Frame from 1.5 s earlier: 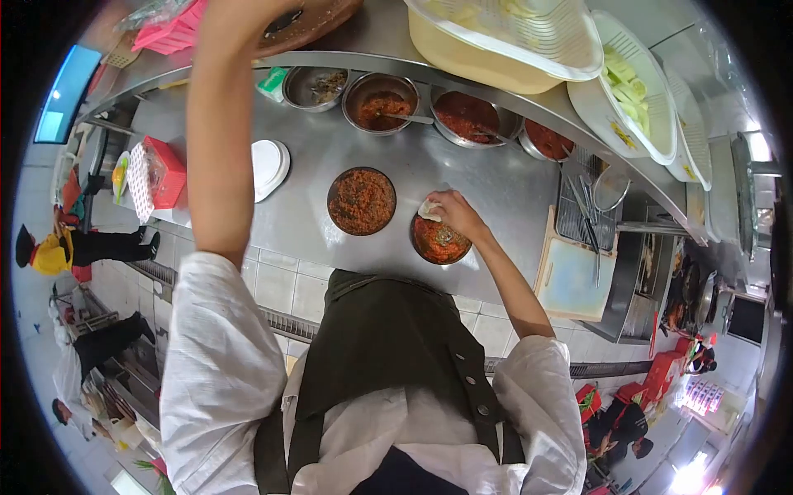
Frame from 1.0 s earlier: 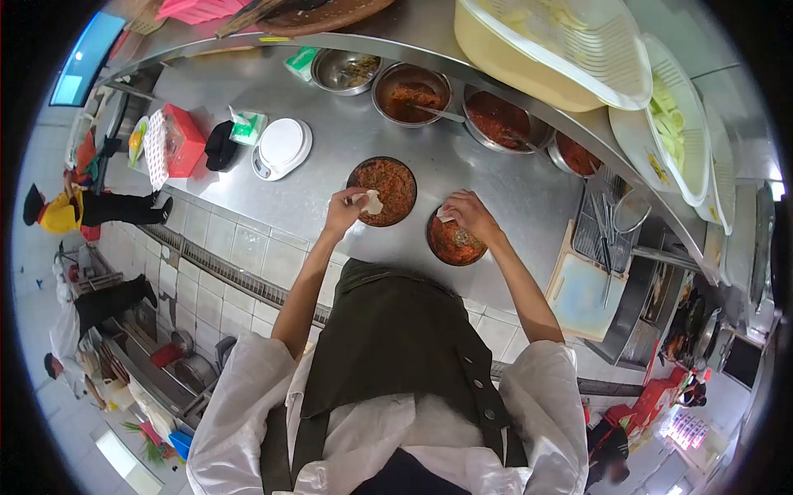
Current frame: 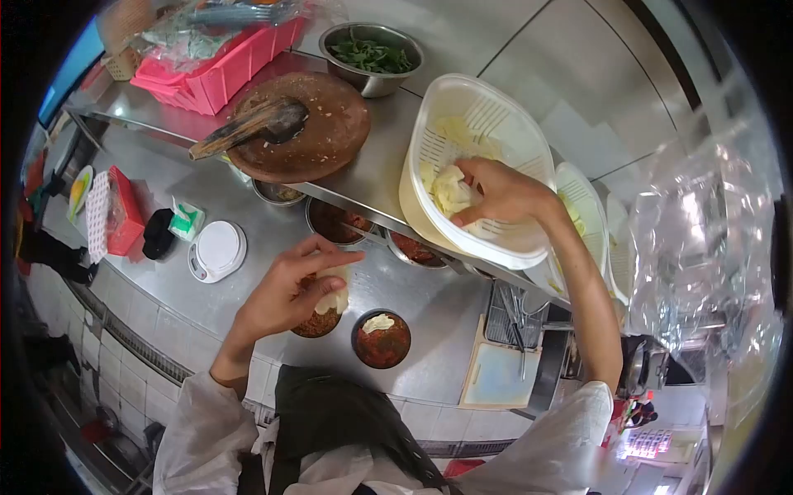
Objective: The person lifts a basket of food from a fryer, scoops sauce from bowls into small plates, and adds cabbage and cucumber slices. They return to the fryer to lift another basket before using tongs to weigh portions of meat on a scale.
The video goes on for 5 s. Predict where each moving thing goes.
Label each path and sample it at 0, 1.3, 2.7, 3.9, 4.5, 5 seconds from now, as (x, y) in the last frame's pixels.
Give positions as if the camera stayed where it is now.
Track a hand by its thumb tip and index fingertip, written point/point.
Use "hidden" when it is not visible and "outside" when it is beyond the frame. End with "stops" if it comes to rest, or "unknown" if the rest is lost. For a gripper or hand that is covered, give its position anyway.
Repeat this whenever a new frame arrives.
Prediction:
pale cabbage leaf piece: (332, 297) (302, 247) (290, 288) (292, 292) (273, 311) (233, 353)
left hand: (340, 285)/(360, 258) (300, 260)/(308, 238) (284, 283)/(283, 280) (285, 299)/(288, 294) (283, 265)/(276, 258) (331, 249)/(324, 218)
right hand: (459, 215)/(458, 182) (464, 199)/(471, 186) (314, 298)/(314, 292) (475, 291)/(479, 269) (506, 157)/(502, 147) (482, 162)/(483, 142)

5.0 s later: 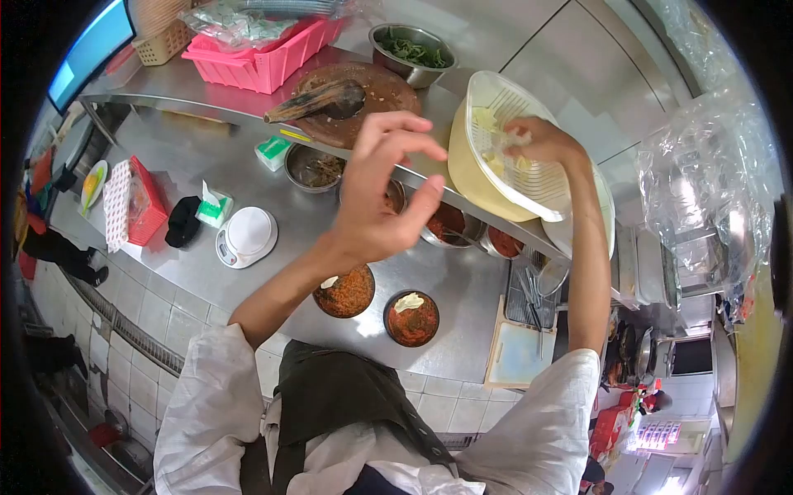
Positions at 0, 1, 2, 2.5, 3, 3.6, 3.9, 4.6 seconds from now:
pale cabbage leaf piece: (328, 282) (327, 273) (331, 277) (343, 271) (337, 279) stops
small cabbage leaf piece: (515, 139) (384, 290) (336, 265) (351, 268) stops
bunch of cucumber slices: hidden hidden hidden hidden hidden (618, 204) (621, 258) (411, 307)
bunch of cucumber slices: hidden hidden hidden hidden hidden (593, 187) (596, 246) hidden
left hand: (431, 182)/(436, 153) (319, 283)/(321, 275) (324, 275)/(328, 262) (350, 267)/(352, 257) (597, 242)/(607, 234) (609, 224)/(610, 205) (613, 275)/(613, 249) (410, 313)/(412, 303)
right hand: (511, 142)/(509, 127) (395, 289)/(391, 281) (343, 261)/(342, 257) (393, 363)/(391, 361) (605, 247)/(603, 228) (616, 215)/(617, 198) (623, 265)/(628, 247) (422, 308)/(424, 300)

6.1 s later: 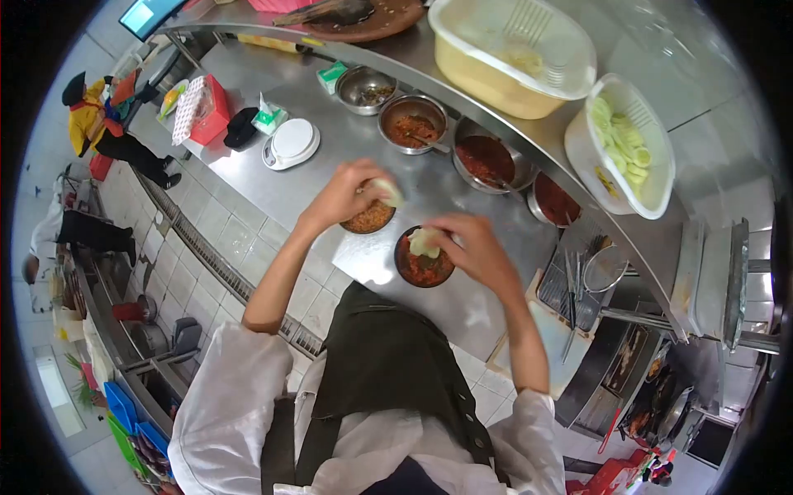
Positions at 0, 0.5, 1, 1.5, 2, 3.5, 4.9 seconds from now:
bunch of cucumber slices: (385, 191) (357, 194) stops
wire fryer basket with red handle: (624, 356) (624, 356) (624, 356) (624, 356) (625, 358) (628, 390) hidden
left hand: (382, 196)/(389, 184) (348, 190)/(349, 177) (305, 217)/(297, 211) (388, 363)/(386, 361) (442, 362)/(438, 362) (478, 436)/(479, 434) (422, 399)/(419, 395)
right hand: (437, 235)/(432, 225) (357, 179)/(356, 175) (429, 385)/(423, 376) (565, 450)/(571, 447) (607, 428)/(613, 425) (587, 466)/(587, 466) (525, 413)/(516, 406)

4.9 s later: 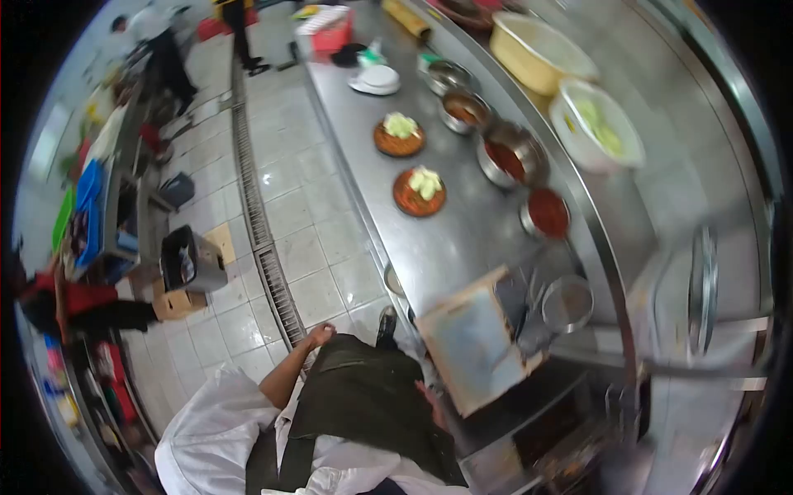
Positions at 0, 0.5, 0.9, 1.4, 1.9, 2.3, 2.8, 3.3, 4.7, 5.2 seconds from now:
left hand: (336, 331)/(336, 329) (281, 314)/(297, 313) (220, 256)/(214, 253) (218, 188)/(218, 192) (207, 127)/(206, 132) (235, 87)/(234, 90) (254, 66)/(252, 69) (313, 19)/(316, 28) (253, 87)/(251, 91) (295, 75)/(295, 75)
right hand: (429, 387)/(423, 378) (389, 296)/(391, 296) (332, 229)/(338, 233) (264, 143)/(271, 159) (186, 26)/(193, 25) outside outside outside (271, 121)/(271, 131) (361, 57)/(370, 60)

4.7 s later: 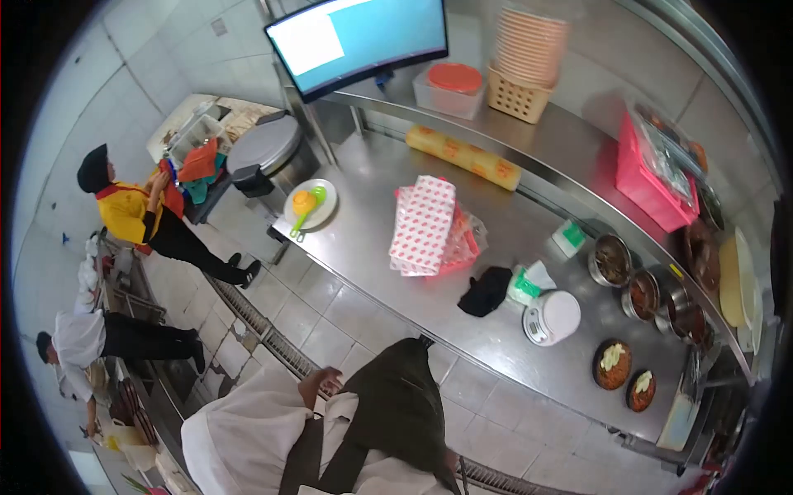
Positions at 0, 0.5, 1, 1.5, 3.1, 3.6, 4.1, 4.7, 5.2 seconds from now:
left hand: (343, 375)/(342, 379) (402, 340)/(398, 336) (385, 366)/(382, 360) (410, 371)/(403, 366) outside outside outside unknown
right hand: (451, 425)/(452, 426) (557, 321)/(564, 315) (536, 311)/(564, 293) (589, 273)/(599, 255) (434, 469)/(424, 458) outside outside outside unknown

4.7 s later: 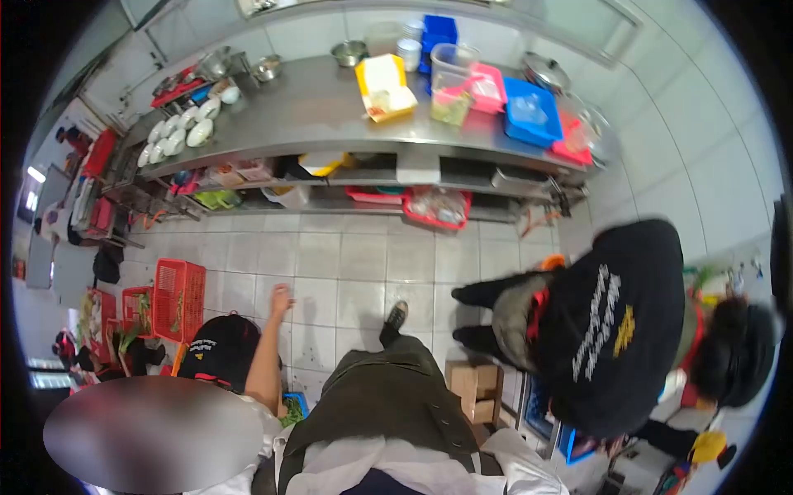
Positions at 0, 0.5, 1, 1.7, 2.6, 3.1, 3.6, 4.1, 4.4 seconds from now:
small white bowl: (409, 47) (409, 47) (413, 49) (413, 44) (407, 341) (409, 468) outside outside outside
left hand: (292, 289)/(289, 284) (402, 50)/(400, 42) (408, 54)/(421, 42) (401, 46)/(420, 41) (391, 331)/(427, 351) (426, 450)/(465, 464) outside outside outside
right hand: (450, 402)/(451, 404) (460, 251)/(460, 251) (386, 268)/(385, 267) (363, 261)/(361, 261) (403, 350)/(418, 335) (406, 457)/(415, 475) outside outside outside

